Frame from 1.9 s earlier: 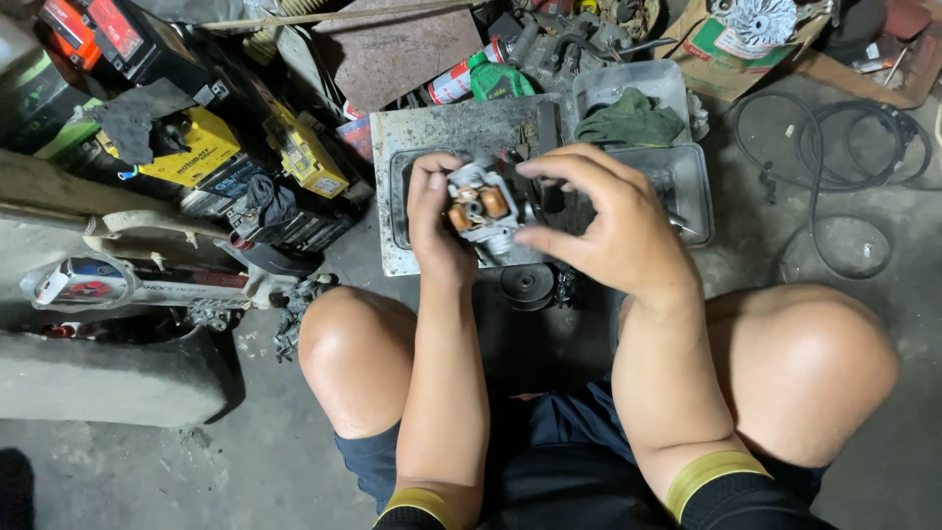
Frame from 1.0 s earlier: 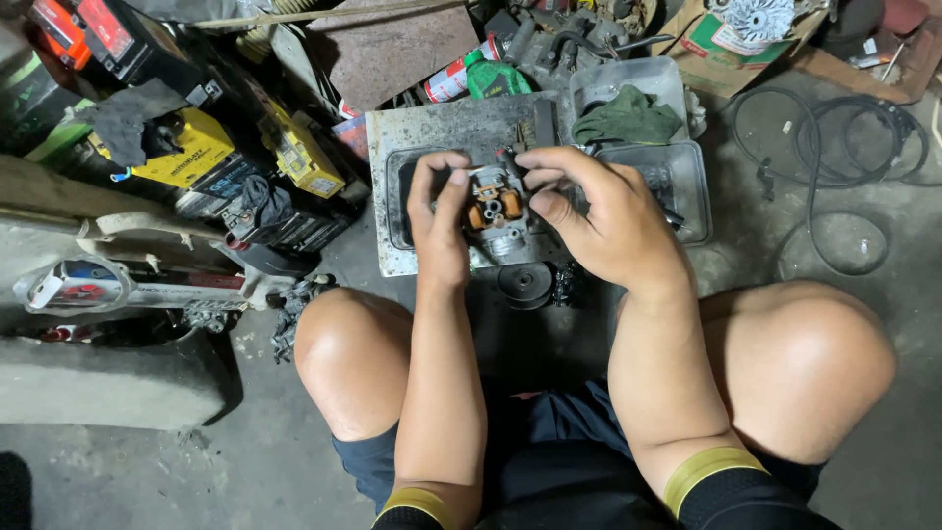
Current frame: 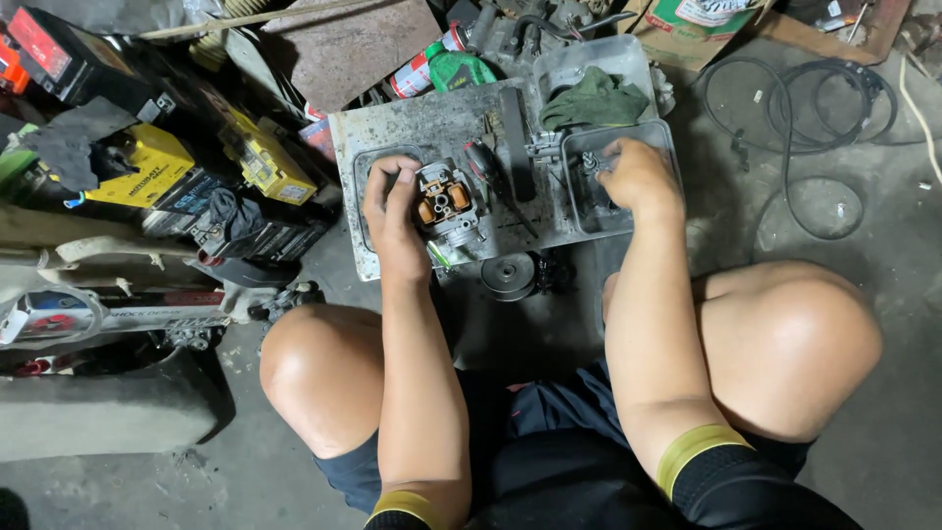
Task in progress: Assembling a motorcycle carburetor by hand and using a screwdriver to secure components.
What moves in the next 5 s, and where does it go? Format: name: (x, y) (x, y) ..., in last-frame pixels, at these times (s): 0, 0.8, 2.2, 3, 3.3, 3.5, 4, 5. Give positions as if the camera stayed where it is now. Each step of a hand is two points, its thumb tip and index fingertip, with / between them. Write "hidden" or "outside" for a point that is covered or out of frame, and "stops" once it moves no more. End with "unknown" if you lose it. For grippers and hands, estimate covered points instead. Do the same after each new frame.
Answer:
dark green rag: (593, 102) (591, 94) (636, 106) (544, 96) (495, 164) (508, 170) stops
left hand: (406, 171)/(410, 163) (428, 171)/(435, 177) (432, 169)/(436, 178) (400, 172)/(408, 176) (398, 170)/(406, 170) (396, 176)/(404, 180) (412, 181)/(416, 186) (404, 186)/(409, 189)
right hand: (601, 177)/(604, 159) (631, 92)/(631, 78) (690, 91)/(673, 69) (599, 55)/(575, 36) (513, 145)/(509, 142) (549, 118)/(544, 114) (587, 117)/(572, 93) (483, 90)/(480, 78)

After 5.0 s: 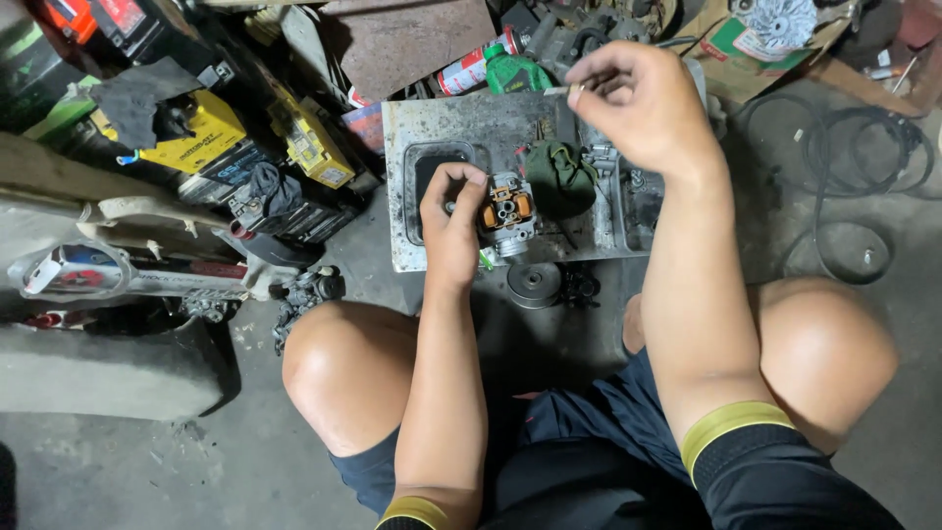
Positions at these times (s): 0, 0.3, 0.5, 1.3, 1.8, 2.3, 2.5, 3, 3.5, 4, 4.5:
metal carburetor with orange floats: (508, 212) (508, 221) (502, 229) (499, 218) (494, 212) (462, 203) (451, 202) (444, 203) (450, 201) (458, 206) (483, 207)
dark green rag: (559, 175) (559, 175) (559, 175) (559, 175) (542, 166) (547, 137) (523, 108) (485, 94) (500, 133) stops
black and red screwdriver handle: (523, 152) (523, 152) (523, 152) (523, 152) (523, 152) (523, 152) (523, 153) (524, 156) (525, 159) (547, 148) (603, 50)
steel screwdriver shaft: (567, 236) (567, 236) (567, 236) (567, 236) hidden hidden hidden hidden hidden (553, 205) (566, 151)
small brass jet: (561, 90) (519, 192) (506, 214) hidden hidden hidden hidden hidden hidden hidden hidden
left hand: (478, 179)/(481, 183) (481, 186)/(481, 191) (478, 187)/(478, 192) (469, 178)/(469, 176) (460, 179)/(463, 179) (413, 178)/(421, 177) (408, 185)/(417, 188) (403, 186)/(411, 190) (398, 180)/(406, 181) (409, 184)/(415, 185) (441, 184)/(450, 189)
right hand: (571, 93)/(569, 82) (525, 189)/(514, 179) (515, 214)/(505, 201) (546, 162)/(533, 150) (554, 164)/(560, 144) (546, 155)/(567, 136) (525, 103)/(558, 70) (506, 99)/(523, 72) (529, 168)/(552, 159) (543, 178)/(559, 188) (601, 73)/(576, 81)

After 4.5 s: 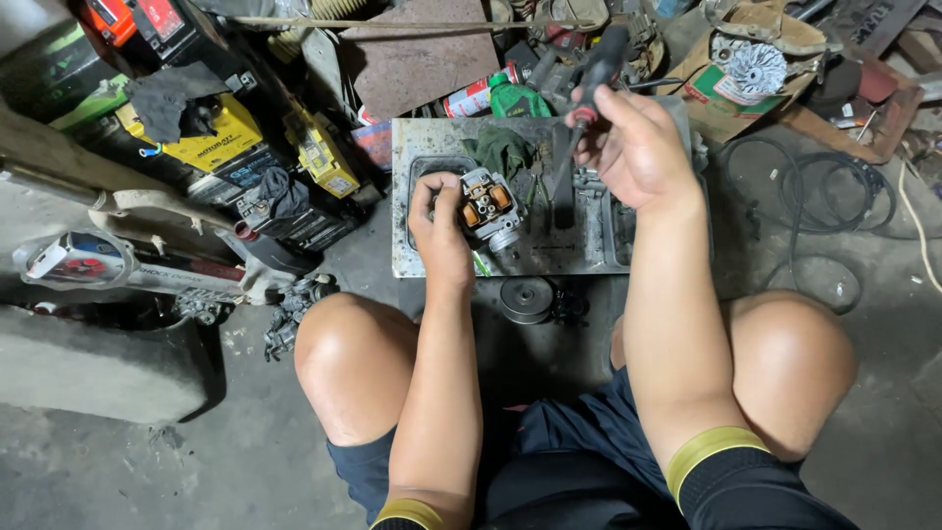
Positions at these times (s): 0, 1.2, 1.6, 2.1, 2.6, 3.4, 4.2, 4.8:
metal carburetor with orange floats: (487, 208) (556, 257) (550, 250) (542, 231) (535, 230) (534, 226) (532, 226) (551, 240)
black and red screwdriver handle: (601, 71) (513, 164) (515, 162) (489, 154) (485, 154) (484, 150) (474, 150) (505, 158)
steel screwdriver shaft: (565, 159) hidden hidden hidden (610, 117) (606, 115) (560, 160) hidden
left hand: (451, 183)/(457, 190) (561, 240)/(556, 154) (545, 229)/(535, 145) (528, 206)/(507, 133) (505, 212)/(488, 133) (502, 209)/(484, 130) (513, 208)/(471, 120) (544, 224)/(521, 142)
right hand: (598, 92)/(576, 99) (568, 176)/(557, 150) (590, 181)/(564, 163) (633, 120)/(618, 116) (619, 110)/(619, 105) (617, 105)/(613, 101) (590, 160)/(579, 158) (572, 174)/(550, 150)

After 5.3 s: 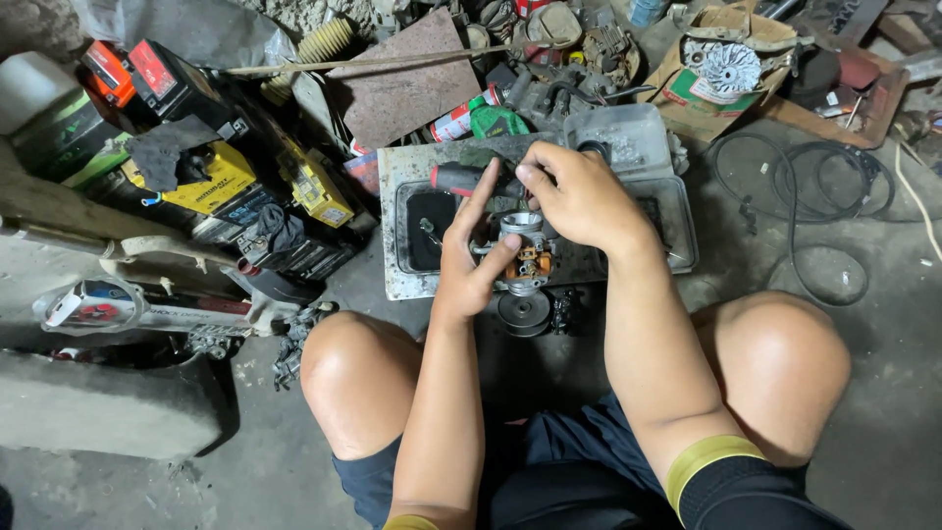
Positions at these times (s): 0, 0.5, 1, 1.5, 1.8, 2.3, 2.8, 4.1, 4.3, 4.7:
metal carburetor with orange floats: (525, 255) (506, 232) (505, 230) (517, 233) (513, 234) (515, 234) (513, 239) (507, 234) stops
black and red screwdriver handle: (473, 180) (532, 87) (805, 52) (633, 68) (584, 92) (625, 87) (591, 101) (574, 105) (564, 107) (562, 109)
steel screwdriver shaft: hidden hidden hidden (541, 210) (530, 209) (512, 208) (494, 206) (512, 201) stops
left hand: (520, 241)/(492, 163) (486, 202)/(490, 184) (482, 199)/(491, 190) (497, 202)/(506, 198) (490, 202)/(500, 199) (494, 204)/(500, 202) (495, 203)/(501, 204) (484, 197)/(490, 192) stops
right hand: (527, 168)/(522, 179) (551, 129)/(556, 134) (716, 96)/(667, 141) (613, 128)/(568, 123) (556, 162)/(526, 155) (579, 151)/(551, 144) (550, 159)/(524, 151) (529, 172)/(514, 149) stops

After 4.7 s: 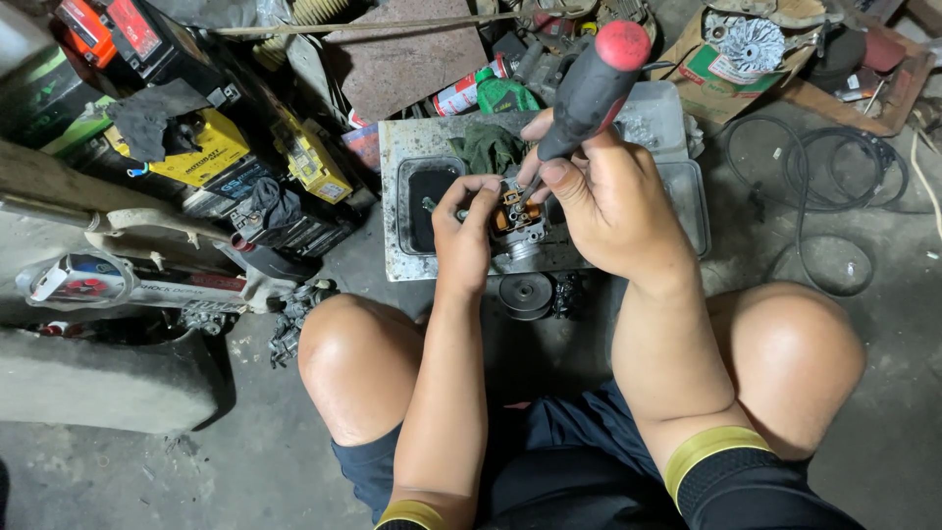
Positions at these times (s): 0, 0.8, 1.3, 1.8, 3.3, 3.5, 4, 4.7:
black and red screwdriver handle: (593, 88) (587, 101) (603, 123) (615, 132) (624, 158) (622, 183) (621, 171) (632, 216)
steel screwdriver shaft: (528, 191) (523, 196) (528, 196) (534, 196) (549, 214) (549, 218) hidden hidden
left hand: (494, 181)/(499, 174) (493, 179)/(498, 174) (494, 183)/(499, 180) (495, 187)/(501, 192) (507, 193)/(514, 198) (505, 194)/(512, 198) (532, 205)/(518, 197) (516, 209)/(501, 199)
right hand: (546, 158)/(530, 133) (533, 165)/(531, 135) (534, 179)/(537, 137) (607, 189)/(580, 63) (662, 183)/(667, 119) (616, 226)/(673, 150) (598, 216)/(663, 127) (610, 283)/(695, 182)

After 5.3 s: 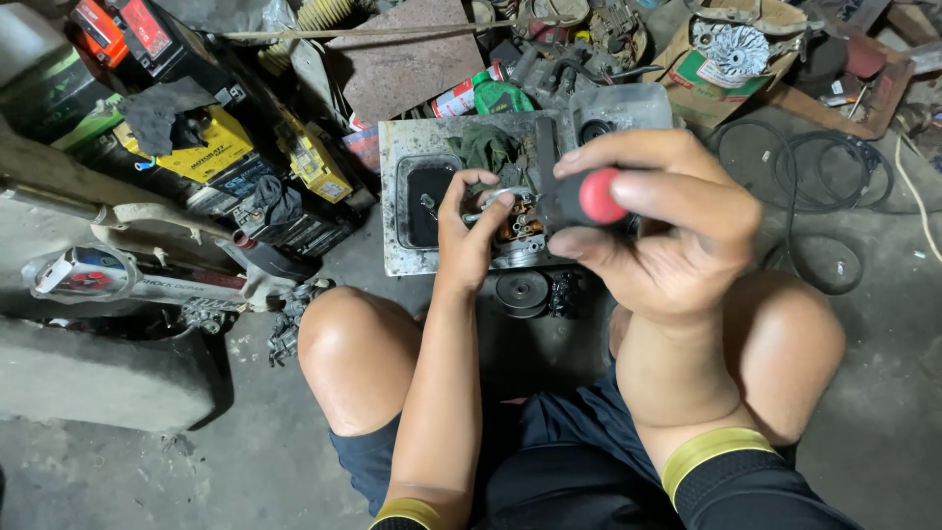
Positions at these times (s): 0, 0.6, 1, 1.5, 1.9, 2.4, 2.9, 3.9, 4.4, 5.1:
metal carburetor with orange floats: (515, 224) (513, 224) (514, 224) (516, 227) (514, 225) (516, 225) (517, 230) (528, 191) (525, 204) (518, 207)
black and red screwdriver handle: (584, 199) (624, 167) (582, 169) (587, 163) (598, 163) (566, 165) (584, 172) (681, 88) (589, 116) (599, 106)
steel screwdriver shaft: hidden hidden hidden hidden hidden hidden hidden (562, 163) (536, 190) (534, 183)
left hand: (507, 196)/(495, 186) (507, 197)/(495, 184) (508, 197)/(496, 187) (509, 198)/(499, 190) (506, 197)/(498, 190) (507, 197)/(500, 193) (512, 191)/(512, 193) (519, 150)/(518, 155) (519, 168)/(511, 174) (508, 172)/(506, 176)
right hand: (562, 247)/(638, 191) (581, 210)/(703, 159) (614, 197)/(628, 174) (574, 213)/(612, 126) (540, 218)/(650, 132) (573, 188)/(573, 111) (537, 213)/(571, 136) (730, 115)/outside (614, 159)/(612, 57) (603, 134)/(618, 40)

